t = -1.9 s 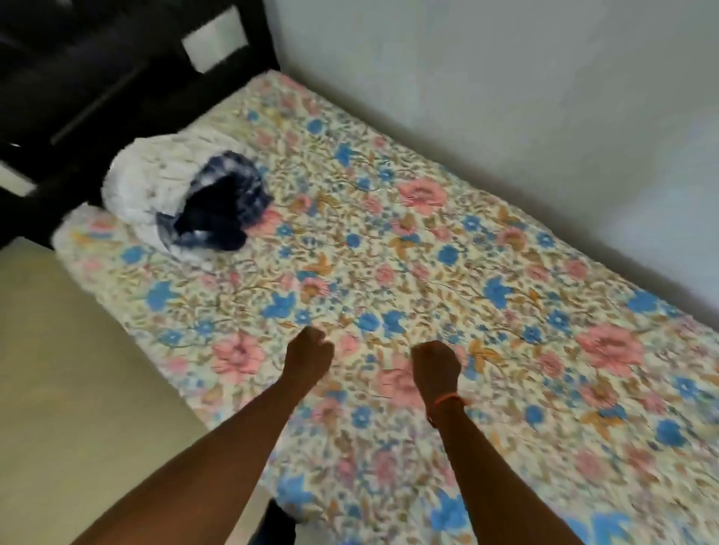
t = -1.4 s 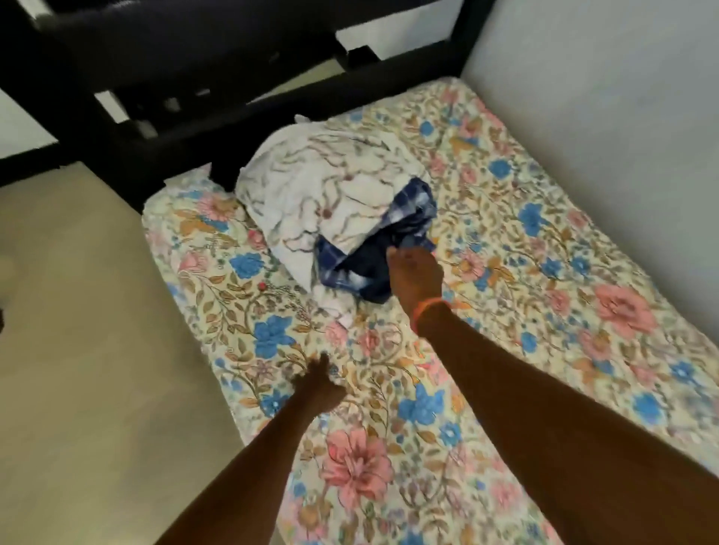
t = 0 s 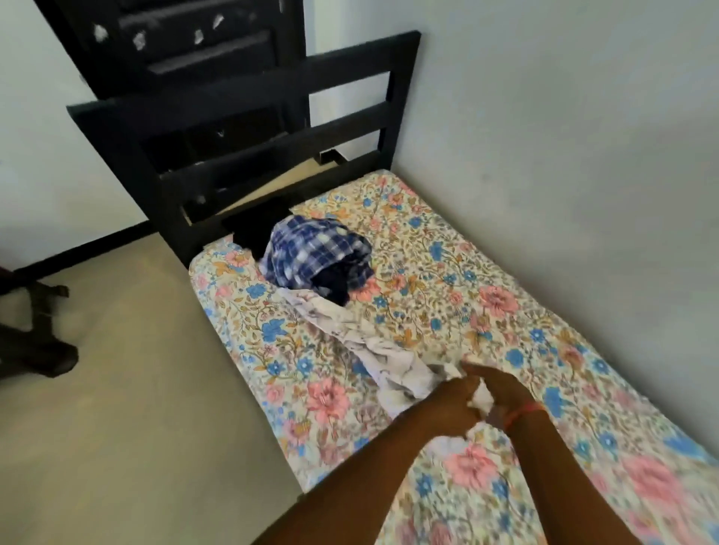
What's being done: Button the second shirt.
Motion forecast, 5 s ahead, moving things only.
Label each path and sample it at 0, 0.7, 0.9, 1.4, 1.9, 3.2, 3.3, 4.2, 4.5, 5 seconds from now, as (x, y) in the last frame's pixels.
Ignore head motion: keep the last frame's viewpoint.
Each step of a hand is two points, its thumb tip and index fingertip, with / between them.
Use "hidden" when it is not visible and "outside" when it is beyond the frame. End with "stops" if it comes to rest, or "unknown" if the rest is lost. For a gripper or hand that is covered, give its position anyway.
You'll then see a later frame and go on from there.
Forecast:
white shirt with brown pattern: (393, 365) (421, 408) (429, 407) (412, 388) (422, 386) (436, 380) (435, 380) (452, 391) (446, 386) (448, 401)
left hand: (482, 411)/(476, 389) (364, 374)/(364, 345) (370, 373)/(370, 358) (370, 418)/(364, 410) (404, 441)/(397, 439) (418, 479)/(411, 473) (435, 485)/(424, 473) (445, 496)/(447, 498) (453, 494)/(454, 496) (464, 481)/(466, 486)
right hand: (462, 359)/(457, 361) (432, 427)/(446, 403) (437, 420)/(445, 396) unknown

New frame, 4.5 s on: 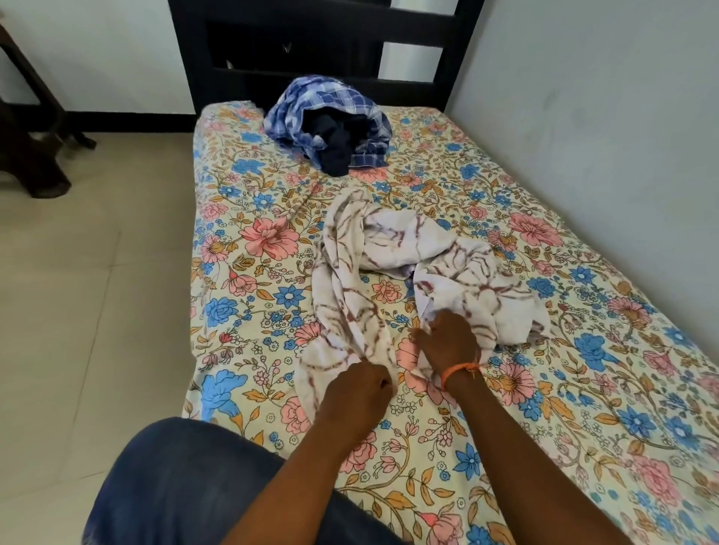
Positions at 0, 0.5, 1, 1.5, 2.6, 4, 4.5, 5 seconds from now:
white shirt with brown pattern: (433, 275) (427, 280) (430, 283) (422, 289) stops
left hand: (391, 379)/(392, 388) (412, 351)/(413, 359) (400, 376)/(400, 384) (393, 359)/(400, 367) (396, 361)/(404, 371) (393, 359)/(404, 371) (391, 355)/(404, 371) (399, 377)/(394, 370)
right hand: (416, 328)/(428, 322) (443, 362)/(435, 358) (422, 365)/(419, 364) (426, 346)/(425, 340) (414, 378)/(404, 370) (404, 372)/(406, 366) (406, 366)/(406, 365) (427, 331)/(432, 331)

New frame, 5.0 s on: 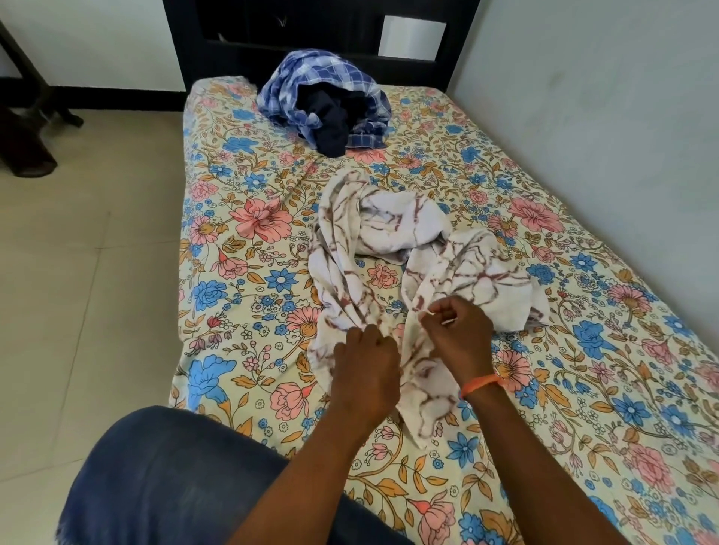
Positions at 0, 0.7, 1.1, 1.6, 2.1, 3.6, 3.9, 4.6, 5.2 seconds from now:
white shirt with brown pattern: (425, 275) (422, 271) (416, 274) (413, 275) (412, 276) stops
left hand: (394, 364)/(389, 357) (374, 322)/(375, 324) (389, 330)/(393, 335) (383, 333)/(389, 336) (379, 338)/(386, 339) (380, 336)/(389, 344) (385, 334)/(388, 337) (378, 332)/(387, 342) (377, 337)/(385, 349)
right hand: (424, 317)/(429, 317) (388, 326)/(409, 329) (405, 329)/(396, 332) (398, 340)/(387, 342) (387, 336)/(387, 343) (388, 344)/(388, 340) (387, 344)/(389, 342) (387, 342)/(388, 342) (389, 344)/(393, 348)

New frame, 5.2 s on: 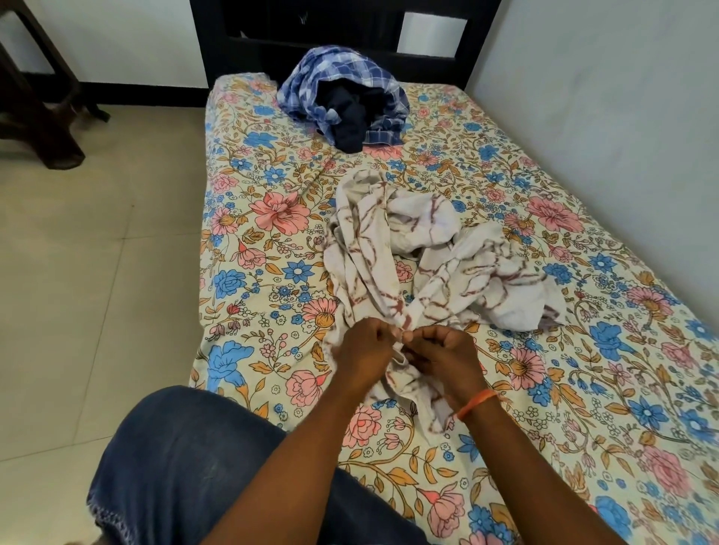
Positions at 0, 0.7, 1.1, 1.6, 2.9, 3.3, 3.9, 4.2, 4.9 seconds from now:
left hand: (391, 329)/(398, 341) (394, 302)/(389, 294) (382, 295)/(383, 301) (398, 305)/(394, 311) (396, 315)/(403, 318) (406, 312)/(406, 322) (391, 312)/(399, 328) (386, 337)/(393, 325) (396, 285)/(379, 281)
right hand: (403, 337)/(406, 340) (437, 305)/(438, 309) (430, 314)/(434, 326) (430, 305)/(431, 305) (407, 325)/(406, 323) (402, 324)/(404, 323) (399, 327)/(397, 326) (426, 299)/(423, 298) (444, 311)/(442, 309)

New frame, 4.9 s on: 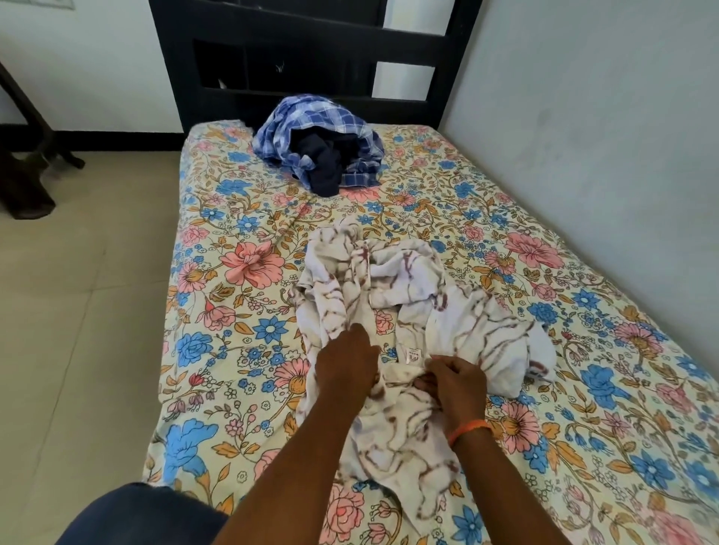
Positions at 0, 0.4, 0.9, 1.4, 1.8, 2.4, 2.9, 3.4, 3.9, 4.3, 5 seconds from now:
white shirt with brown pattern: (413, 331) (415, 333) (415, 335) (409, 348) (401, 353) (401, 355) (403, 355) (404, 354) (401, 357) (400, 360) (410, 356)
left hand: (375, 340)/(358, 335) (376, 337)/(367, 330) (378, 341)/(381, 349) (393, 386)/(395, 395) (385, 387)/(392, 394) (382, 384)/(388, 391) (381, 386)/(390, 402) (381, 376)/(388, 394) (384, 376)/(392, 392) (384, 387)/(379, 404) (373, 355)/(366, 343)
right hand: (428, 365)/(425, 363) (432, 366)/(432, 361) (442, 361)/(439, 356) (406, 388)/(402, 387) (396, 395)/(390, 390) (391, 394)/(392, 389) (389, 394)/(391, 389) (388, 397)/(391, 385) (395, 390)/(392, 385) (430, 379)/(428, 373) (435, 366)/(446, 384)

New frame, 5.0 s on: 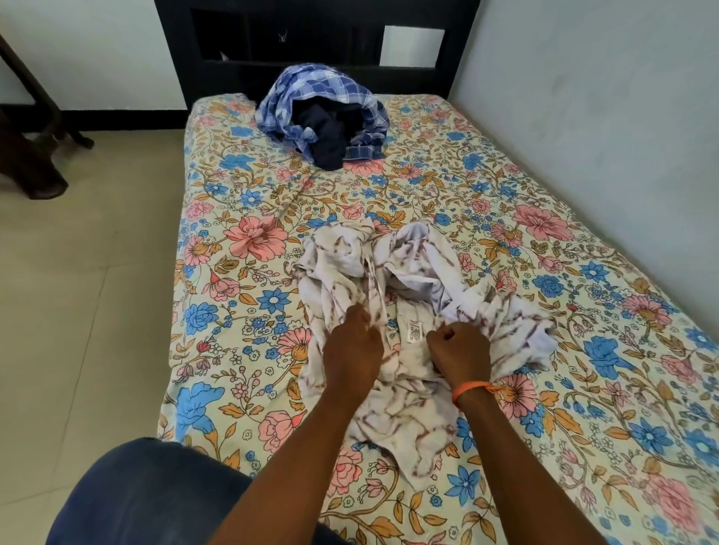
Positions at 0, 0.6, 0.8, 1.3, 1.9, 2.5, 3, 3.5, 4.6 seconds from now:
white shirt with brown pattern: (410, 326) (411, 327) (411, 325) (403, 324) (397, 330) (397, 333) (396, 333) (395, 332) (412, 339)
left hand: (374, 324)/(367, 313) (379, 317)/(378, 318) (376, 321)/(381, 323) (394, 342)/(402, 344) (392, 358)/(403, 373) (392, 352)/(399, 368) (398, 356)/(407, 371) (388, 349)/(395, 364) (384, 333)/(392, 332)
right hand: (435, 336)/(445, 353) (437, 343)/(436, 341) (437, 343)/(438, 343) (413, 343)/(411, 339) (406, 357)/(408, 351) (407, 362)/(424, 340) (400, 365)/(416, 355) (396, 368)/(418, 353) (456, 337)/(454, 339)

